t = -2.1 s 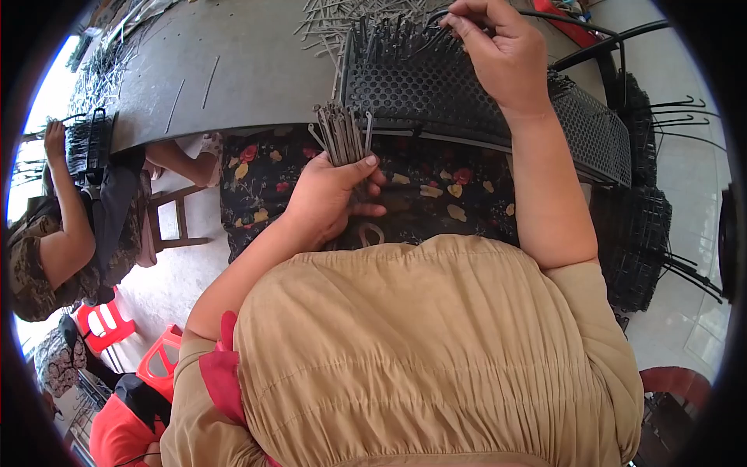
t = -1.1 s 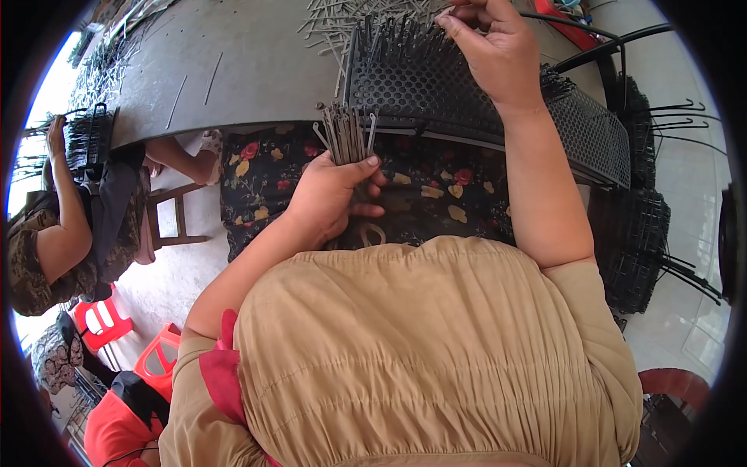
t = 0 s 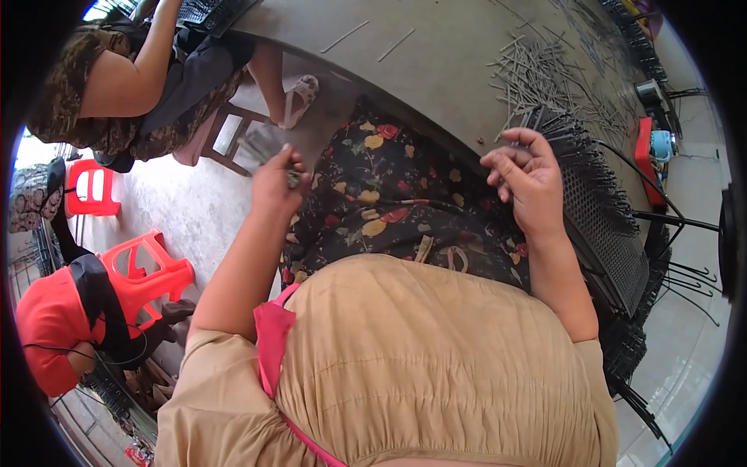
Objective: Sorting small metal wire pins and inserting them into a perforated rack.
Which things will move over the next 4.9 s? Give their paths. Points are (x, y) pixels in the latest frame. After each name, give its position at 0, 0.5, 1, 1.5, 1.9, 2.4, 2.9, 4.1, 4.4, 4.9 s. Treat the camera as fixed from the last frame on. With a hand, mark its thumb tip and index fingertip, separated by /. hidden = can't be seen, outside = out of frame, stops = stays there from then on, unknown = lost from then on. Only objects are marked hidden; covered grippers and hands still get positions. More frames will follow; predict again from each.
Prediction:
bundle of gray wire pins: (266, 149) (301, 85) (282, 128) (522, 97) (550, 179) (537, 185) (530, 177) (537, 181) stops
gray wire pin: hidden hidden hidden hidden (575, 179) (603, 187) (604, 170) hidden hidden hidden
gray wire pin: hidden hidden hidden hidden hidden (560, 197) (555, 192) (560, 196) (561, 200) (618, 178)
left hand: (292, 146)/(295, 151) (340, 86)/(345, 84) (291, 118)/(297, 115) (537, 97)/(551, 99) (557, 205)/(561, 202) (542, 216)/(538, 213) (538, 209)/(533, 207) (543, 214)/(539, 208) stops
right hand: (499, 154)/(504, 133) (476, 183)/(486, 149) (463, 188)/(464, 156) (561, 184)/(599, 157) (584, 203)/(586, 178) (601, 188)/(616, 182) (602, 170)/(615, 170) (585, 191)/(593, 174) (581, 193)/(591, 176) (620, 177)/(630, 177)

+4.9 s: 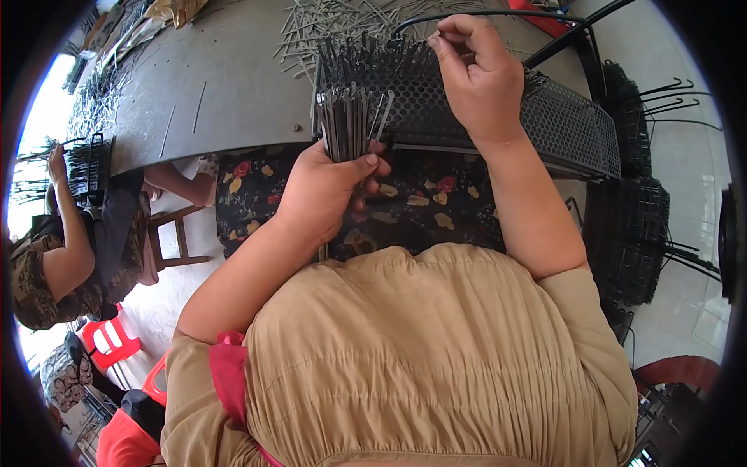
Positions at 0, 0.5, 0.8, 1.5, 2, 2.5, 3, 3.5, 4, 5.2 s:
bundle of gray wire pins: (348, 128) (346, 132) (345, 130) (342, 126) (350, 127) (361, 128) (363, 139) (366, 146) (366, 145) (365, 132)
gray wire pin: (432, 40) (412, 46) (408, 43) hidden hidden hidden hidden hidden hidden hidden
gray wire pin: (385, 114) (385, 117) (384, 117) (385, 111) (420, 54) hidden hidden hidden hidden hidden
gray wire pin: hidden hidden hidden hidden hidden (394, 121) (440, 68) (435, 48) (439, 39) hidden
left hand: (374, 156)/(376, 150) (374, 156)/(374, 152) (373, 154)/(373, 150) (375, 150)/(376, 144) (377, 152)/(380, 142) (386, 155)/(388, 150) (385, 164)/(390, 161) (384, 165)/(388, 163) (384, 164)/(386, 162) (387, 156)/(390, 152)
right hand: (435, 37)/(444, 24) (417, 45)/(418, 26) (411, 45)/(410, 32) (402, 85)/(402, 66) (427, 45)/(437, 30) (427, 76)/(430, 50) (454, 52)/(460, 39) (448, 34)/(463, 30) (445, 32)/(453, 22) (405, 116)/(404, 96)

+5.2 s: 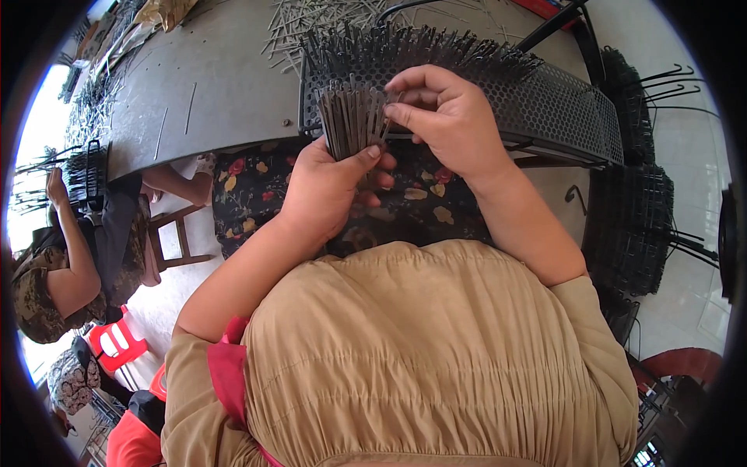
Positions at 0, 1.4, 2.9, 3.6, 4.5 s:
bundle of gray wire pins: (351, 124) (362, 135) (364, 135) (372, 136) (369, 130)
small pinch of wire pins: (383, 113) (446, 28) (423, 38) hidden hidden
left hand: (375, 147)/(378, 143) (382, 161)/(381, 163) (381, 164)/(380, 165) (391, 166)/(390, 164) (390, 156)/(392, 155)
right hand: (390, 105)/(389, 85) (452, 19)/(455, 16) (438, 37)/(434, 31) (409, 81)/(403, 77) (460, 48)/(462, 40)

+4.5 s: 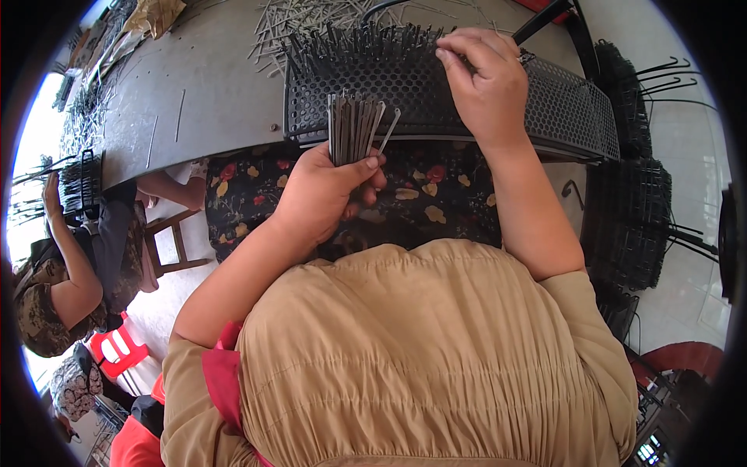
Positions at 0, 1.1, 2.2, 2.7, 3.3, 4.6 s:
small pinch of wire pins: (441, 49) (468, 58) (443, 37) hidden hidden hidden
right hand: (443, 45)/(444, 37) (494, 47)/(498, 37) (461, 29)/(453, 19) (428, 84)/(421, 74) (400, 123)/(395, 110) (417, 117)/(418, 101)

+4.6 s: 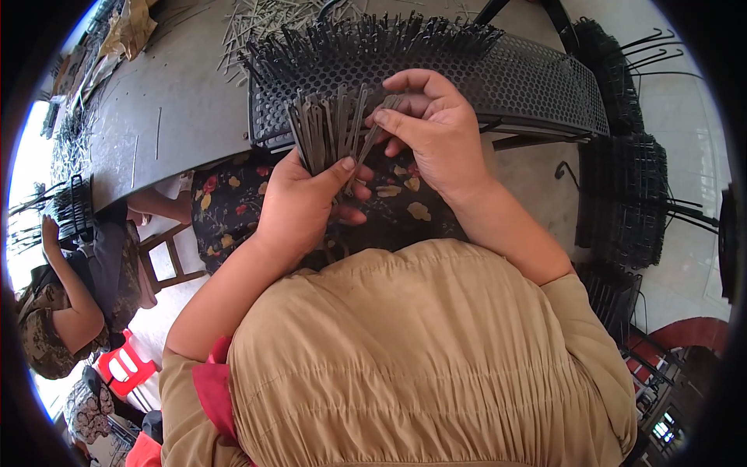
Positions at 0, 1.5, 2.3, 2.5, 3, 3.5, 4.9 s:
small pinch of wire pins: (373, 131) (472, 42) (450, 35) (440, 38) (437, 24) hidden hidden
gray wire pin: hidden (376, 110) (374, 112) (372, 112) (368, 112) (391, 107) (478, 44)
right hand: (383, 109)/(384, 92) (514, 33)/(518, 27) (471, 17)/(470, 21) (459, 24)/(454, 24) (454, 24)/(448, 15) (408, 84)/(404, 60) (499, 36)/(494, 28)

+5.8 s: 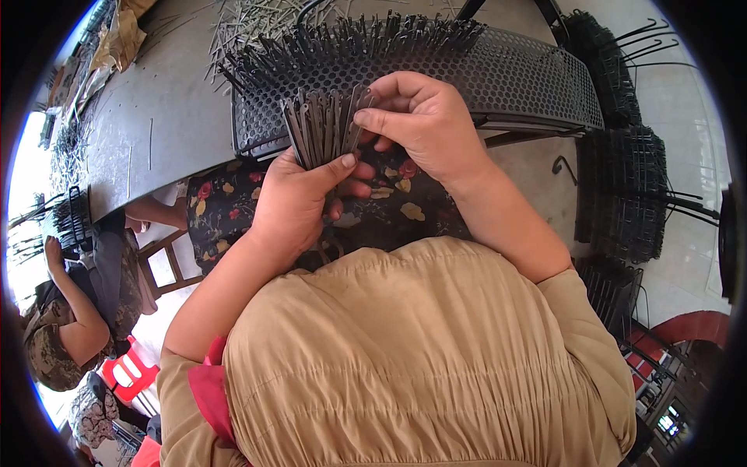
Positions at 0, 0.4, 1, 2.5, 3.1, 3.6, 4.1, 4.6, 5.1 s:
bundle of gray wire pins: (322, 132) (318, 132) (319, 137) (331, 132) (328, 136) (318, 135) (263, 156) (231, 161) (230, 163)
gray wire pin: (360, 119) (376, 120) (492, 45) hidden hidden hidden hidden hidden hidden
gray wire pin: hidden hidden hidden (384, 113) (492, 42) hidden hidden hidden hidden
gray wire pin: hidden hidden hidden hidden (361, 126) (350, 119) (287, 130) (241, 92) (215, 88)
left hand: (349, 155)/(353, 143) (345, 154)/(350, 147) (344, 158)/(343, 156) (355, 154)/(360, 151) (350, 158)/(354, 158) (341, 155)/(350, 155) (286, 165)/(307, 162) (249, 174)/(262, 168) (249, 174)/(255, 169)
right hand: (361, 114)/(362, 105) (402, 89)/(396, 82) (528, 38)/(525, 32) (395, 107)/(395, 98) (496, 39)/(524, 30) (448, 58)/(448, 41) (291, 114)/(274, 93) (237, 69)/(235, 57) (222, 83)/(215, 71)

